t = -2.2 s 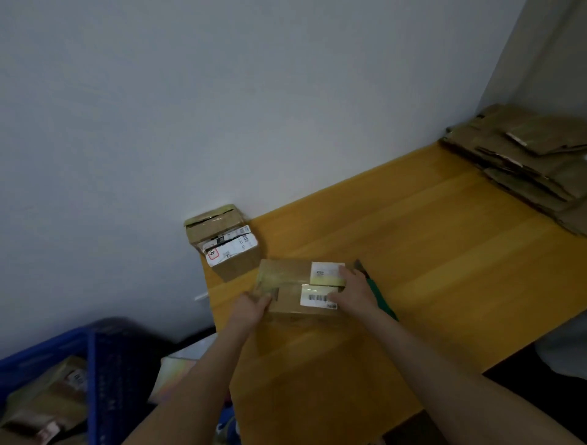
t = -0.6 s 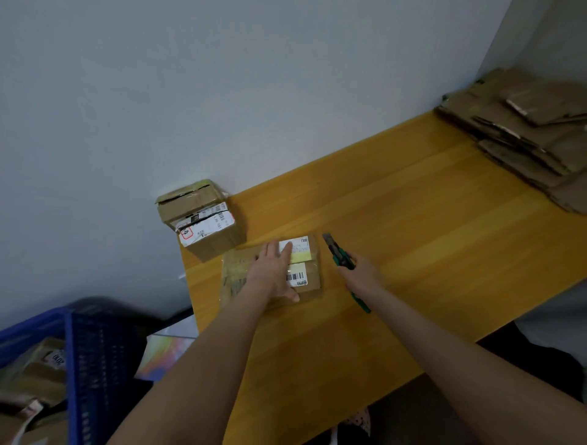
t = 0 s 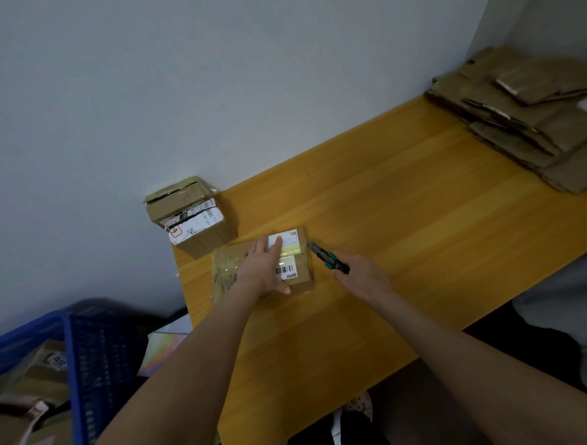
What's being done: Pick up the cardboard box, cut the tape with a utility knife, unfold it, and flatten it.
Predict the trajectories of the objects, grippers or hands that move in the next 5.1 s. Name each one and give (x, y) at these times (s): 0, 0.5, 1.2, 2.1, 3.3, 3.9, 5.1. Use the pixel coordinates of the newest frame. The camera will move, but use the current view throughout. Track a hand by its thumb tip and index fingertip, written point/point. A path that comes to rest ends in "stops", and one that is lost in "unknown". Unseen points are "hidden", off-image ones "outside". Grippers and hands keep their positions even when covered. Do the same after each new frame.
taped brown cardboard box with barcode label: (262, 266) (263, 266) (258, 270) (274, 262) (270, 252) (271, 254) (268, 231)
green and black utility knife: (339, 266) (338, 277) (312, 239) (312, 249) (306, 269) (302, 264) (302, 281)
left hand: (288, 290)/(277, 233) (287, 289)/(276, 232) (277, 292)/(284, 252) (265, 253)/(256, 258) (264, 267)/(249, 252) (265, 269)/(252, 255) (262, 242)/(253, 234)
right hand: (332, 264)/(333, 245) (332, 277)/(331, 259) (305, 239)/(312, 238) (304, 244)/(310, 245) (306, 272)/(309, 246) (300, 264)/(303, 239) (302, 282)/(300, 257)

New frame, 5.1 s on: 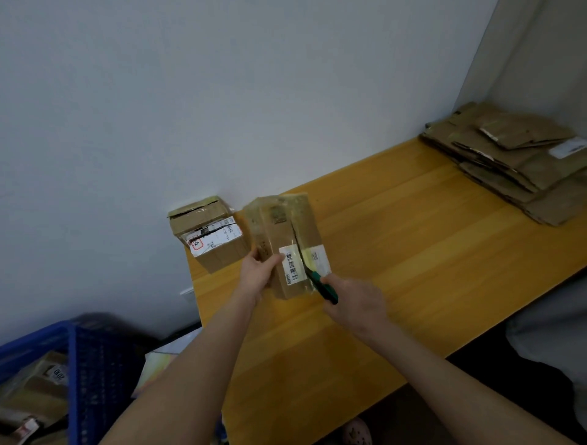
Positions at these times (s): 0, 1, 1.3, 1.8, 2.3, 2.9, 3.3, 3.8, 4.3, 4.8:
taped brown cardboard box with barcode label: (287, 245) (287, 299) (289, 296) (293, 282) (293, 284) (292, 283) (281, 279) (295, 289) (303, 294) (301, 295)
green and black utility knife: (323, 287) (347, 271) (350, 277) (367, 279) (370, 294) (370, 317) (381, 281) (358, 259) (361, 268) (361, 268)
left hand: (282, 255)/(273, 248) (317, 299)/(293, 258) (325, 306)/(304, 257) (314, 313)/(320, 254) (317, 312)/(314, 252) (316, 312)/(314, 252) (317, 286)/(290, 241) (298, 286)/(269, 253) (304, 287)/(275, 256) (294, 285)/(282, 279)
right hand: (321, 290)/(318, 268) (342, 276)/(347, 274) (345, 282)/(351, 278) (359, 283)/(365, 278) (363, 297)/(365, 280) (360, 315)/(359, 302) (374, 278)/(382, 269) (326, 273)/(343, 263) (310, 291)/(318, 294) (313, 291)/(319, 293)

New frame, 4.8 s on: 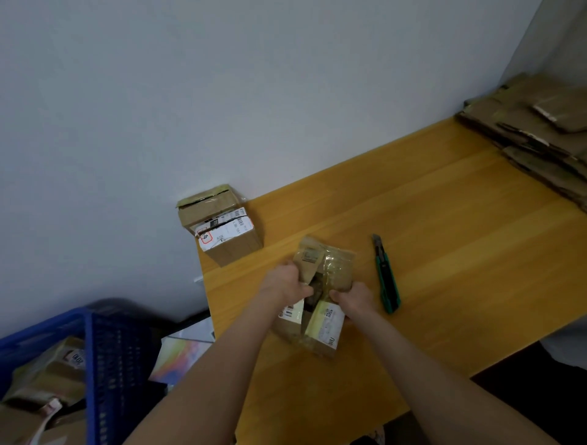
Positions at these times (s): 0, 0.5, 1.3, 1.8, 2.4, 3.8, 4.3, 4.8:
taped brown cardboard box with barcode label: (316, 296) (314, 299) (312, 299) (312, 299) (310, 295) (297, 279) stops
green and black utility knife: (386, 274) (386, 274) (386, 274) (386, 274) (386, 274) (375, 271) (371, 280) (392, 267)
left hand: (308, 286)/(295, 278) (298, 281)/(294, 280) (293, 266)/(291, 276) (291, 262)/(284, 276) (316, 265)/(296, 243) (313, 305)/(310, 247) (314, 304)/(309, 249) (321, 292)/(309, 246)
right hand: (329, 292)/(336, 294) (329, 293)/(334, 295) (328, 292)/(333, 294) (331, 293)/(334, 293) (357, 267)/(366, 276) (367, 273)/(367, 255) (368, 282)/(364, 263) (386, 265)/(394, 259)

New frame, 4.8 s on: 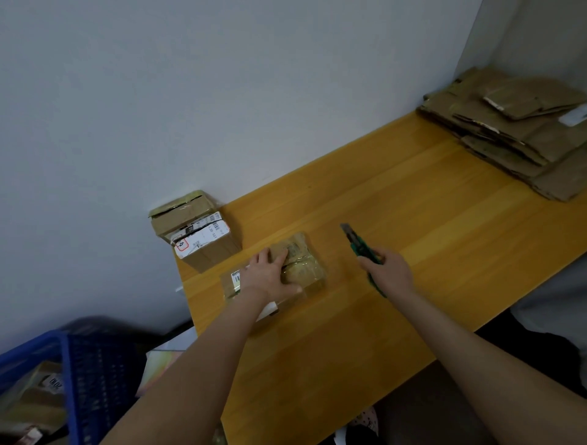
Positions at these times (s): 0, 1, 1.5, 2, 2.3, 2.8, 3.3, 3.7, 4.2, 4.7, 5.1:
taped brown cardboard box with barcode label: (272, 277) (300, 301) (294, 306) (291, 306) (295, 305) (300, 301) (302, 301) (309, 295) (316, 291) (312, 288) (288, 259)
green and black utility knife: (364, 257) (341, 261) (341, 261) (337, 256) (343, 254) (320, 275) (310, 277) (309, 272) (352, 267) (356, 286) (356, 286)
left hand: (300, 288)/(285, 245) (289, 255)/(289, 256) (282, 253)/(279, 263) (293, 263)/(280, 256) (294, 259)/(281, 257) (294, 257)/(283, 269) (290, 255)/(283, 268) (285, 253)/(281, 266) (292, 255)/(286, 268) (285, 254)/(277, 250) (249, 206)/(253, 203)
right hand: (359, 256)/(366, 249) (307, 288)/(323, 283) (310, 292)/(319, 282) (336, 259)/(350, 255) (342, 263)/(349, 267) (324, 287)/(327, 258) (313, 287)/(319, 260) (311, 281)/(316, 255) (356, 277)/(361, 267) (307, 273)/(336, 237) (329, 237)/(325, 246)

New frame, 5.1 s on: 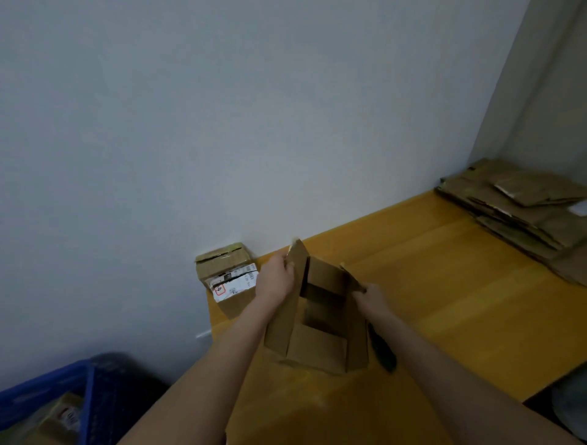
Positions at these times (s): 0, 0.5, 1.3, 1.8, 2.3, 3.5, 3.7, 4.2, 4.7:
taped brown cardboard box with barcode label: (317, 310) (320, 288) (325, 290) (308, 311) (302, 280) (317, 280) (313, 278) (321, 287) (331, 292)
left hand: (289, 259)/(292, 257) (298, 246)/(295, 246) (288, 249)/(294, 250) (290, 251)/(287, 266) (292, 229)/(288, 217) (252, 244)/(277, 262) (255, 249)/(269, 261) (282, 279)/(286, 263) (290, 294)/(305, 285)
right hand: (354, 294)/(350, 302) (357, 260)/(350, 256) (362, 239)/(365, 254) (357, 271)/(365, 241) (344, 252)/(343, 264) (370, 282)/(362, 267) (379, 265)/(360, 269) (361, 269)/(359, 261) (342, 289)/(356, 291)

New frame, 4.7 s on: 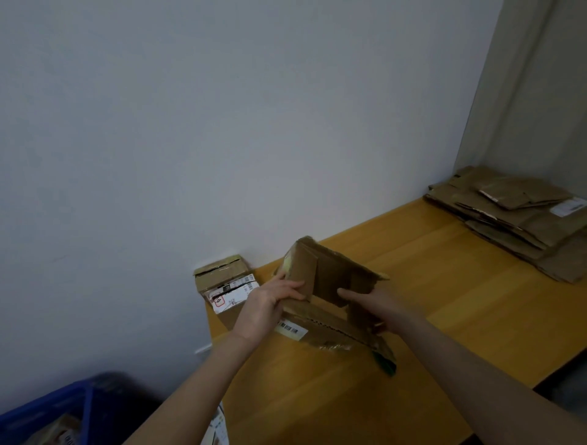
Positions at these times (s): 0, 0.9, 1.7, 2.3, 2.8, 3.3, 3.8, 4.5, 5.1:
taped brown cardboard box with barcode label: (328, 298) (311, 294) (318, 285) (313, 283) (308, 287) (302, 288) (296, 327) (330, 350) (317, 361)
left hand: (289, 302)/(303, 292) (280, 304)/(250, 281) (259, 294)/(270, 293) (264, 296)/(265, 302) (248, 263)/(274, 289) (259, 280)/(264, 284) (254, 331)/(252, 328) (287, 356)/(270, 361) (306, 344)/(292, 324)
right hand: (338, 295)/(352, 297) (360, 287)/(356, 284) (374, 280)/(371, 276) (379, 297)/(376, 292) (382, 298)/(372, 289) (377, 313)/(349, 299) (340, 328)/(363, 309) (349, 363)/(342, 328) (315, 344)/(314, 319)

